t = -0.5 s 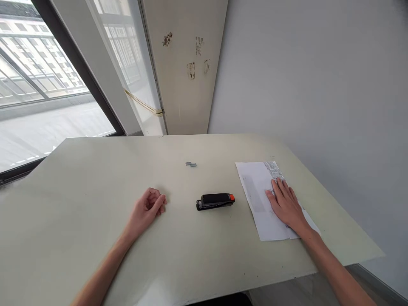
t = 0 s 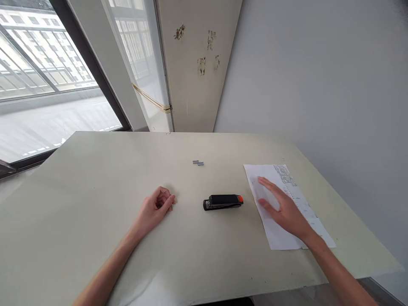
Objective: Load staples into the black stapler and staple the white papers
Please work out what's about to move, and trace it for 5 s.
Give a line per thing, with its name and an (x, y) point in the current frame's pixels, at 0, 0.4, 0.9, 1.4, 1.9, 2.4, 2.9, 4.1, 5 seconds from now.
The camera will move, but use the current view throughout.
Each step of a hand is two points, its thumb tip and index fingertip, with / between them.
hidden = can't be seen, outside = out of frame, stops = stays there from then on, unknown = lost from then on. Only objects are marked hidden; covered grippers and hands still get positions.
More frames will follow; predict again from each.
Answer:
black stapler with orange button: (223, 202) (211, 197) (210, 196) (210, 197) (201, 207) (206, 195) (206, 195) (208, 192) (177, 164)
left hand: (175, 196)/(170, 201) (176, 195)/(170, 201) (174, 173)/(168, 179) (171, 173)/(179, 180) (171, 178)/(178, 180) (175, 184)/(180, 172) (177, 180)/(182, 178) (191, 190)/(194, 183) (160, 175)/(172, 174)
right hand: (260, 200)/(257, 181) (219, 198)/(216, 192) (226, 186)/(217, 186) (215, 200)/(214, 193) (207, 199)/(202, 205) (212, 198)/(213, 188) (211, 201)/(212, 190) (213, 199)/(215, 189) (183, 165)/(184, 159)

